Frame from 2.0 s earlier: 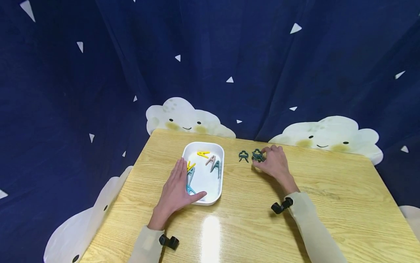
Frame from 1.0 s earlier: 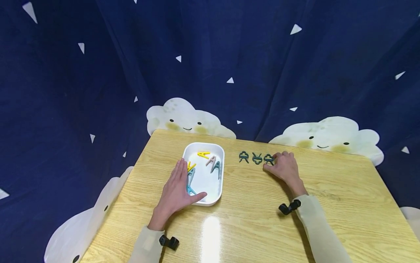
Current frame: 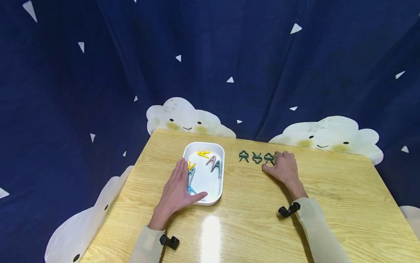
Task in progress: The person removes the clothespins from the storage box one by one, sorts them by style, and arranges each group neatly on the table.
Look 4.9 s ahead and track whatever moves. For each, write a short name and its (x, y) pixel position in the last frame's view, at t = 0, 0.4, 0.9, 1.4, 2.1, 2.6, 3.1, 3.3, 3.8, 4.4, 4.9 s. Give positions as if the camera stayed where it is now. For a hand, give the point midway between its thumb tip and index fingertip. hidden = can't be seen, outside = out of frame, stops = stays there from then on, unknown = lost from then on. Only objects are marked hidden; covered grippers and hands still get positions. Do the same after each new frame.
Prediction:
pale blue clothespin: (191, 175) (191, 175) (191, 175) (191, 175) (195, 175) (195, 179) (195, 179) (195, 179) (197, 180) (202, 180) (201, 180)
right hand: (271, 162) (256, 159) (223, 160) (207, 172) (202, 179) (199, 176) (198, 176) (199, 176) (203, 177) (206, 174) (207, 176)

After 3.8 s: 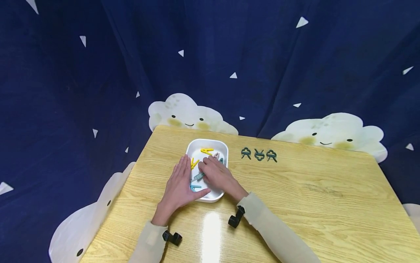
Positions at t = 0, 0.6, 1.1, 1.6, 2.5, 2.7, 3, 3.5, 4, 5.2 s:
pale blue clothespin: (199, 177) (204, 177) (203, 177) (201, 169) stops

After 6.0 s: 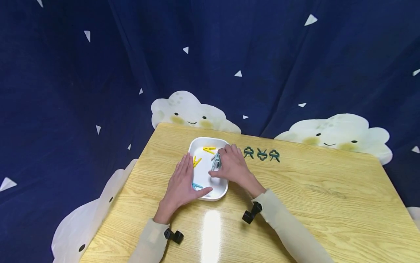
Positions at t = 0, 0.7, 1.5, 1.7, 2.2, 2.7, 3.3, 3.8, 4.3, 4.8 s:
pale blue clothespin: (216, 161) (230, 157) (245, 161) (247, 163) stops
pale pink clothespin: hidden (218, 156) (218, 156) (218, 156) (218, 156) (218, 156) (214, 159) (212, 162) stops
right hand: (217, 165) (230, 159) (245, 163) (247, 166) (247, 167) (240, 158) (223, 160) (216, 163) (217, 166) (215, 163)

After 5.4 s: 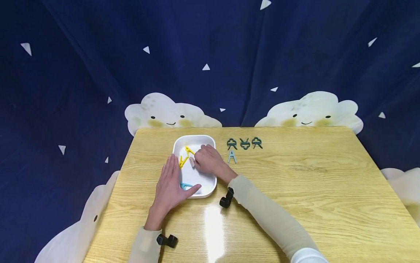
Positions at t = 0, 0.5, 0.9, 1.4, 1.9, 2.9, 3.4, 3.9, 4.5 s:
pale pink clothespin: (192, 161) (192, 162) (193, 162) (191, 166) (193, 164) (192, 162) (205, 154) (221, 151) (238, 155)
right hand: (200, 162) (199, 162) (194, 158) (197, 163) (195, 169) (192, 166) (204, 158) (220, 154) (236, 157)

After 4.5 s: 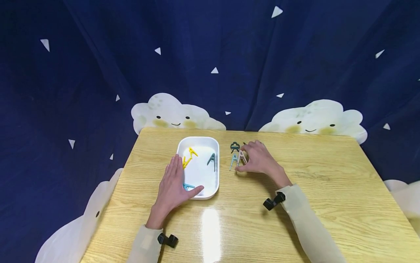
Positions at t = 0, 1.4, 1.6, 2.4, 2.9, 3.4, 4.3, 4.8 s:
pale pink clothespin: (241, 158) (250, 160) stops
dark teal clothespin: (212, 160) (212, 160) (212, 160) hidden hidden (196, 168) stops
right hand: (240, 160) (245, 162) (239, 160) (207, 166) (210, 161) (202, 158) stops

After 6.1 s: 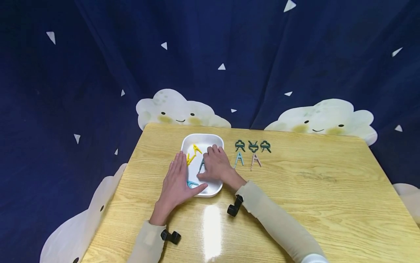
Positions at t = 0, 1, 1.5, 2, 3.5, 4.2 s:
dark teal clothespin: (203, 165) (215, 151) (234, 148) (253, 154) (266, 163) hidden
right hand: (205, 169) (215, 154) (235, 151) (254, 155) (260, 152) (240, 145)

